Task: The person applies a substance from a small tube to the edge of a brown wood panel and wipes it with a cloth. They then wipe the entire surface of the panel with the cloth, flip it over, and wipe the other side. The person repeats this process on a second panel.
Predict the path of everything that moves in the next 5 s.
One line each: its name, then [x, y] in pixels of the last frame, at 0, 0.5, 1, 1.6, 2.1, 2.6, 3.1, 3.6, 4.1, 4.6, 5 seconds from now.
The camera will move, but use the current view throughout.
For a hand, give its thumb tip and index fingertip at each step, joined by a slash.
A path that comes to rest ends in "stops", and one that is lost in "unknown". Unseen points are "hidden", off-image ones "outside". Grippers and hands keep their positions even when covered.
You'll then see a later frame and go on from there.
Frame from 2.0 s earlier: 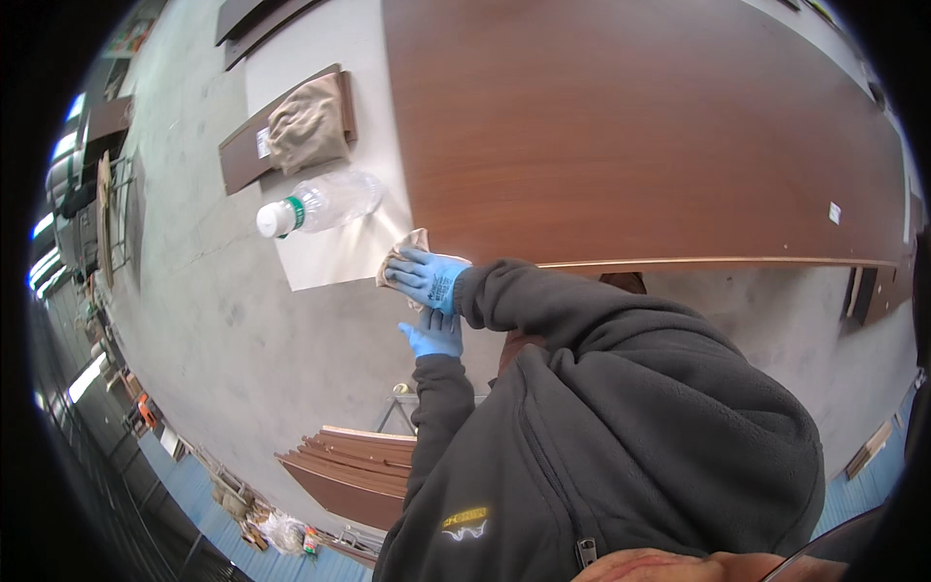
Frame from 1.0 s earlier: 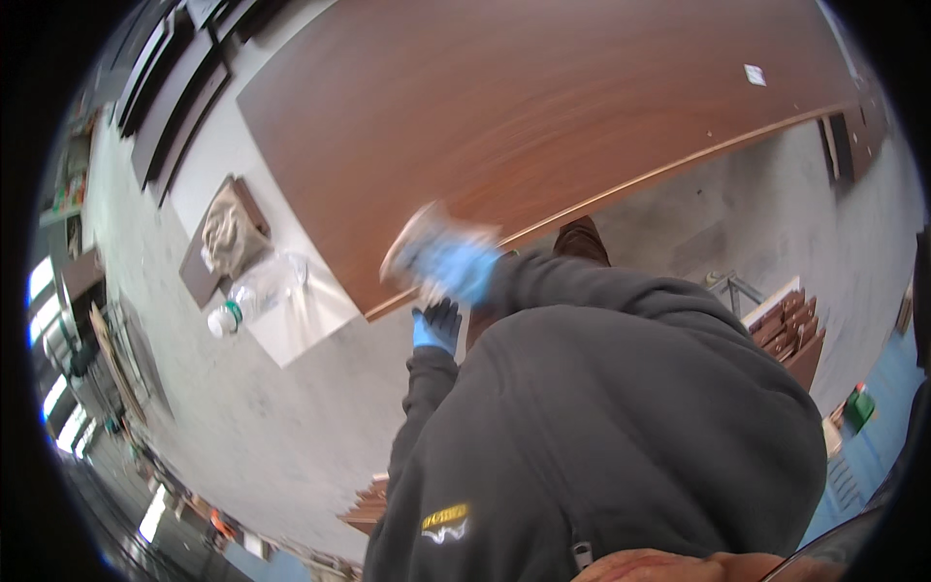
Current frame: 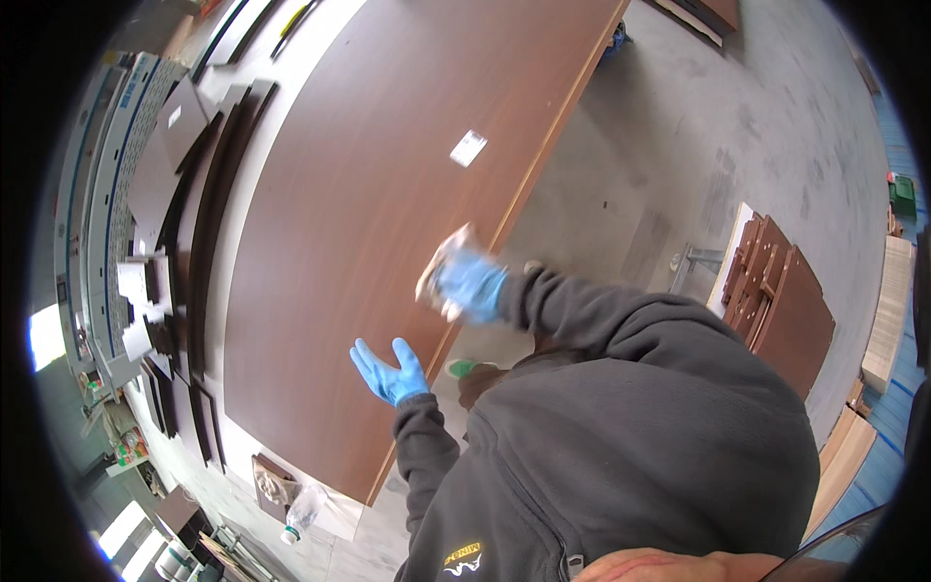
beige wiping cloth: [447, 271] [536, 86] [555, 33] outside outside outside outside outside outside outside outside
left hand: [396, 345]/[362, 343] [392, 330]/[356, 348] [420, 49]/[391, 48] [479, 17]/[440, 18] [478, 21]/[440, 20] [483, 20]/[444, 19] [489, 19]/[451, 16] [483, 20]/[446, 22] [485, 14]/[454, 19] [494, 8]/[462, 11] [497, 4]/[464, 8]
right hand: [451, 289]/[441, 277] [516, 137]/[510, 129] [542, 88]/[523, 72] outside outside outside outside outside outside outside outside

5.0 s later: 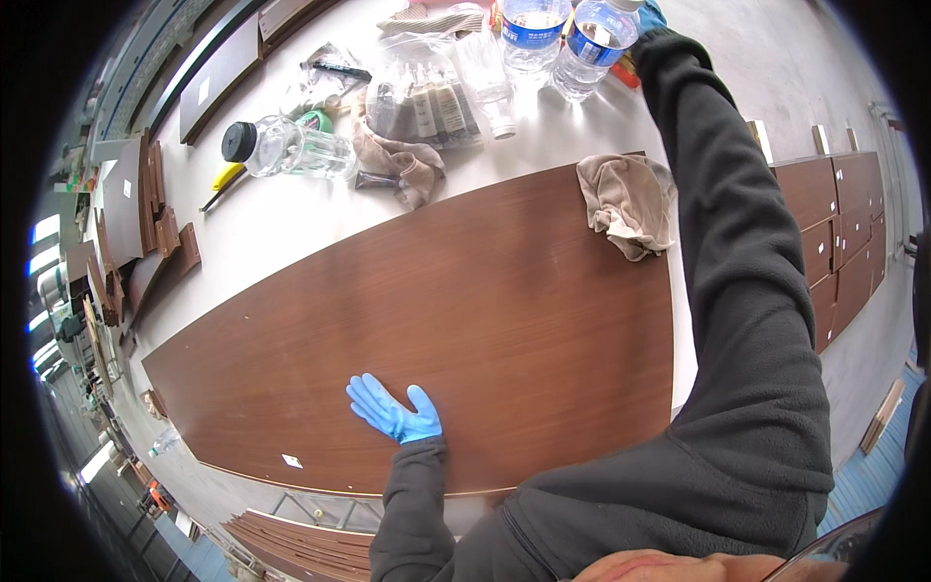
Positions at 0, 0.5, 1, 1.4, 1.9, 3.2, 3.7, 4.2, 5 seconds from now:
beige wiping cloth: [627, 202] [627, 202] [627, 202] [627, 202] [627, 202] [627, 202] [627, 202] [627, 202] [578, 198]
right hand: [588, 18]/outside [602, 35]/[613, 2] [622, 54]/[633, 12] [561, 80]/[625, 34] [526, 121]/[521, 92] [466, 44]/[473, 18] outside outside [542, 212]/[537, 195]

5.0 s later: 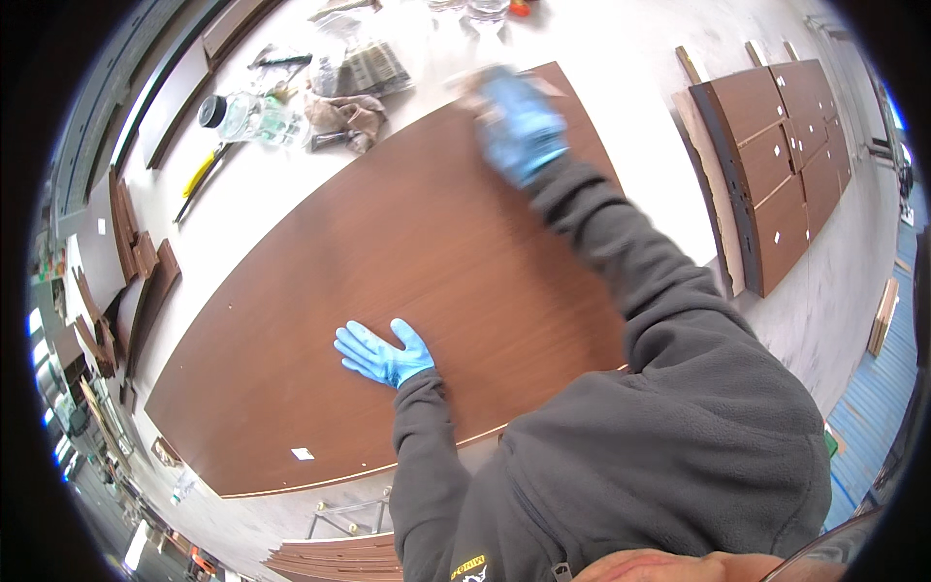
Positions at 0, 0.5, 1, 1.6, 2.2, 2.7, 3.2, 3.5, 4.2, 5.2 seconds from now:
beige wiping cloth: [498, 96] [474, 108] [472, 154] [569, 95] [559, 70] [551, 72] [541, 72] [627, 241] [634, 262] [631, 246]
right hand: [475, 124]/[468, 112] [451, 129]/[450, 109] [463, 166]/[457, 149] [553, 110]/[557, 86] [540, 85]/[540, 60] [538, 89]/[539, 64] [538, 81]/[535, 57] [626, 256]/[624, 227] [625, 266]/[631, 243] [619, 252]/[626, 231]

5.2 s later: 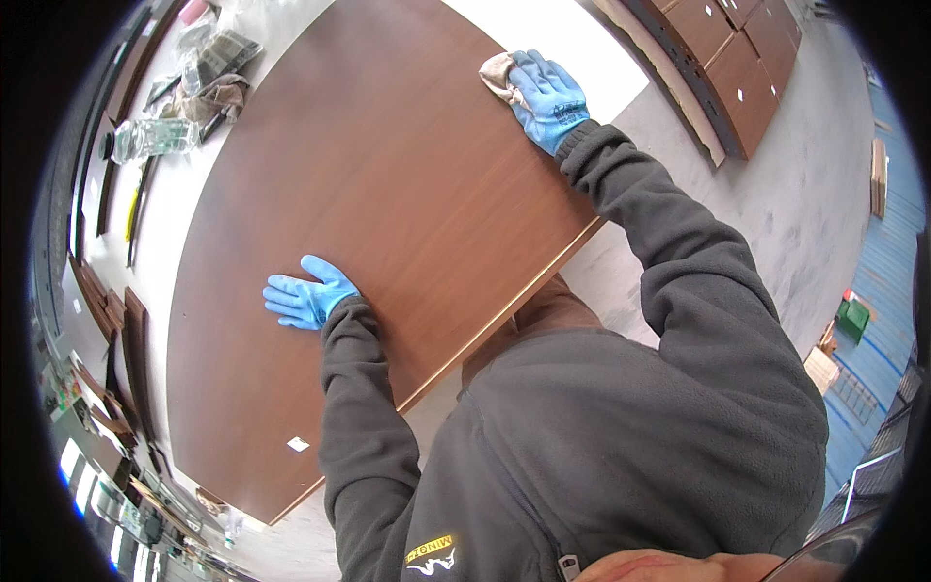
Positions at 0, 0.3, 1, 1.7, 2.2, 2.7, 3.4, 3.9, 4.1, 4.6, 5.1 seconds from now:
beige wiping cloth: [511, 77] [526, 82] [524, 100] [460, 185] [562, 44] [618, 108] [688, 151] [544, 143] [396, 262] [383, 474] [307, 406]
right hand: [523, 106]/[518, 80] [530, 102]/[533, 76] [522, 111]/[525, 90] [449, 219]/[433, 197] [545, 57]/[541, 33] [598, 110]/[593, 102] [687, 140]/[681, 131] [510, 167]/[518, 128] [394, 303]/[373, 283] [389, 474]/[382, 468] [331, 430]/[311, 426]

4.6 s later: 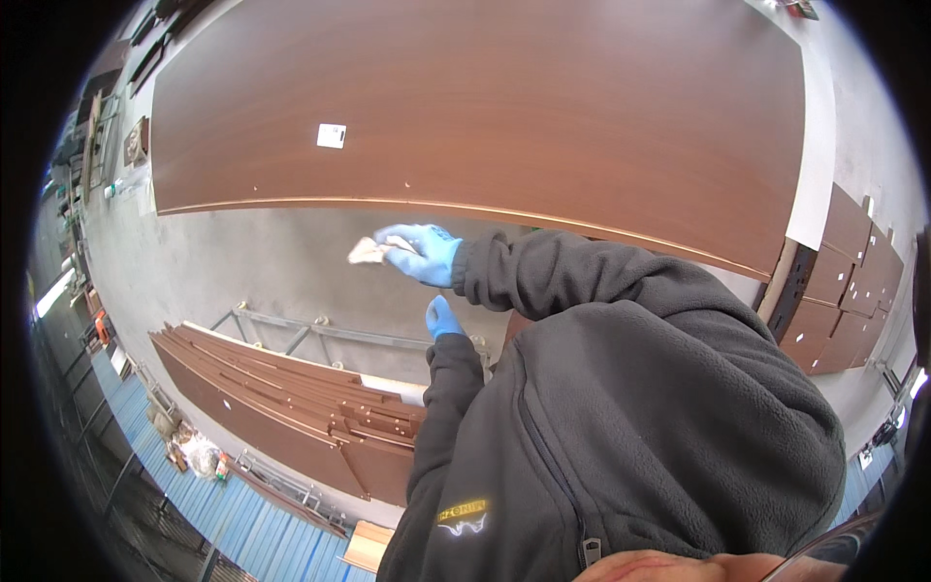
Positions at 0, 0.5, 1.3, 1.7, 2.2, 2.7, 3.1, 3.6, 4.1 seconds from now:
beige wiping cloth: [375, 250] [397, 115] [680, 48] [309, 325] [262, 156] [411, 36] outside outside [251, 15]
left hand: [435, 296]/[439, 294] [413, 231]/[414, 232] [377, 213]/[390, 206] [368, 292]/[374, 287] [283, 235]/[298, 241] [262, 208]/[277, 224] [274, 214]/[286, 239] [201, 209]/[221, 208] [201, 201]/[216, 219]
right hand: [386, 255]/[378, 245] [384, 157]/[373, 131] [659, 37]/[664, 33] [309, 318]/[307, 319] [270, 194]/[264, 175] [407, 54]/[419, 28] outside outside [248, 26]/[253, 11]

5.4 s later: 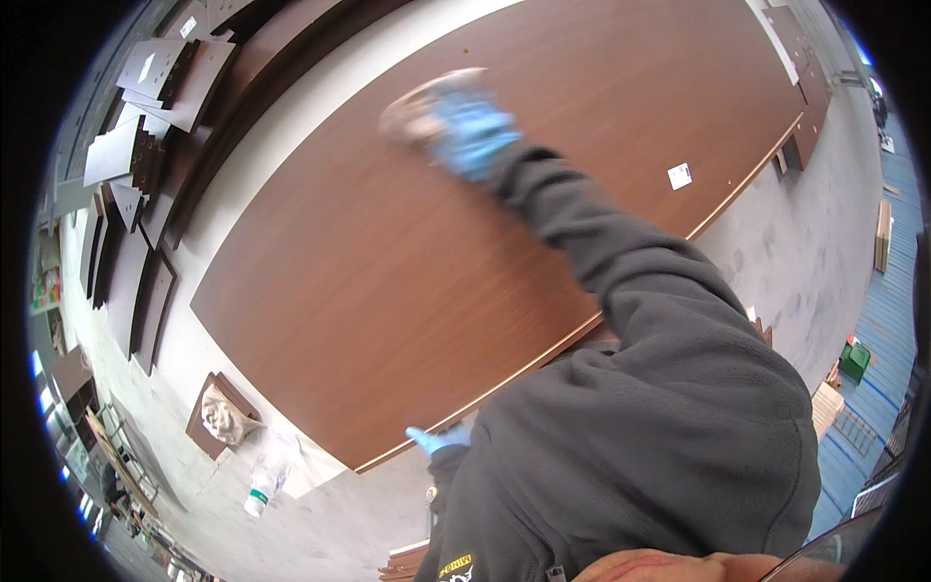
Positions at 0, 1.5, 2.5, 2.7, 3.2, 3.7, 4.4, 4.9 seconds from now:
beige wiping cloth: [429, 108] [553, 143] [617, 88] [646, 79] [544, 239] [341, 435] [573, 212] [333, 354]
right hand: [435, 134]/[438, 121] [561, 164]/[562, 131] [596, 84]/[609, 92] [623, 75]/[645, 63] [521, 255]/[542, 216] [353, 464]/[328, 450] [549, 206]/[567, 189] [344, 387]/[314, 365]

